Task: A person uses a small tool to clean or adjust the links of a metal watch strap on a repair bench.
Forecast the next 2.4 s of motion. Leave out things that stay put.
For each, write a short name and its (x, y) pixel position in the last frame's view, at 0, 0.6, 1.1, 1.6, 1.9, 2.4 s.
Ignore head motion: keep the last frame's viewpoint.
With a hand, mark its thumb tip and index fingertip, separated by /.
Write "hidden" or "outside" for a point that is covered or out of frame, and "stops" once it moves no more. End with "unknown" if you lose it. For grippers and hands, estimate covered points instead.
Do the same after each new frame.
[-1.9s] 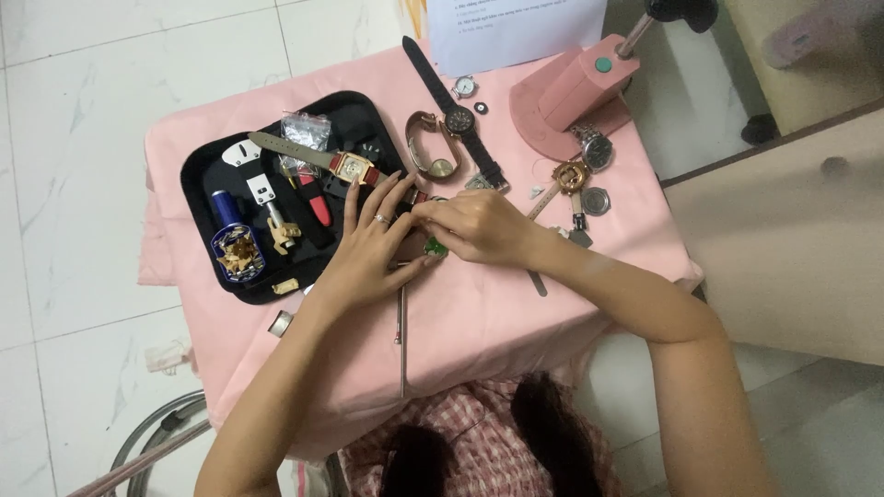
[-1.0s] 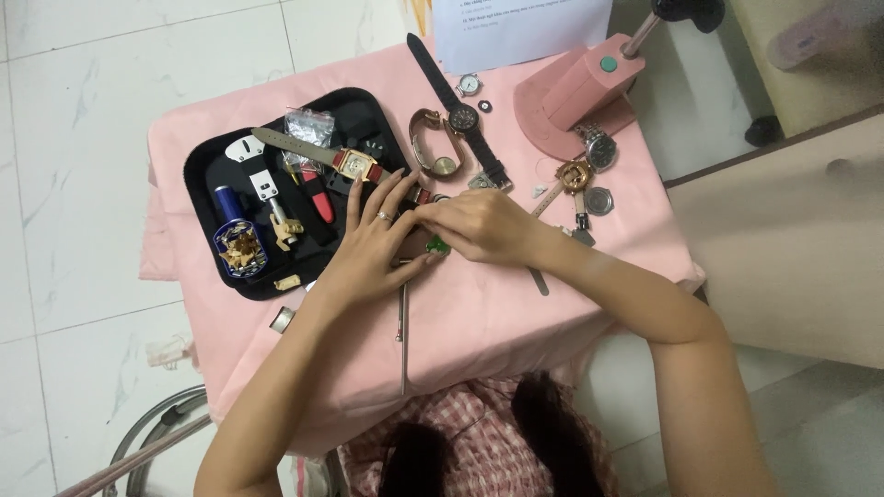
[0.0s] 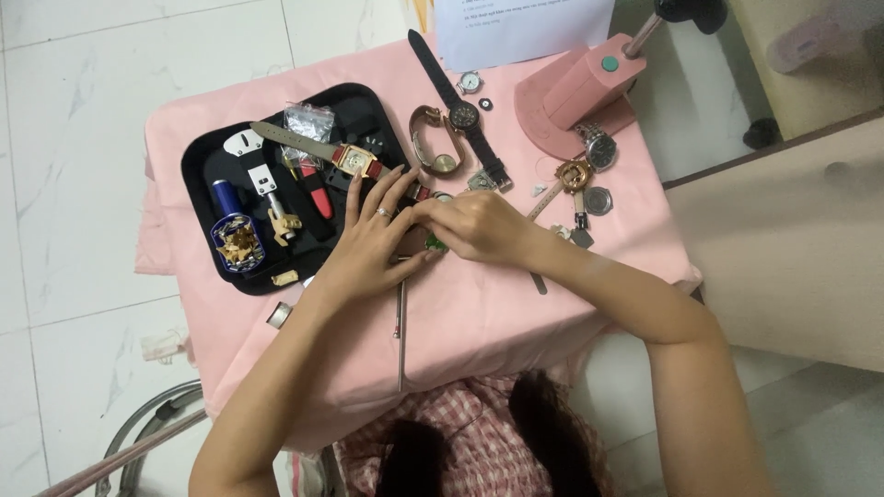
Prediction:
left hand: (435, 254)/(417, 225) (436, 255)/(421, 222) (434, 254)/(423, 222) (434, 257)/(420, 222) (434, 255)/(419, 222) (436, 255)/(425, 207)

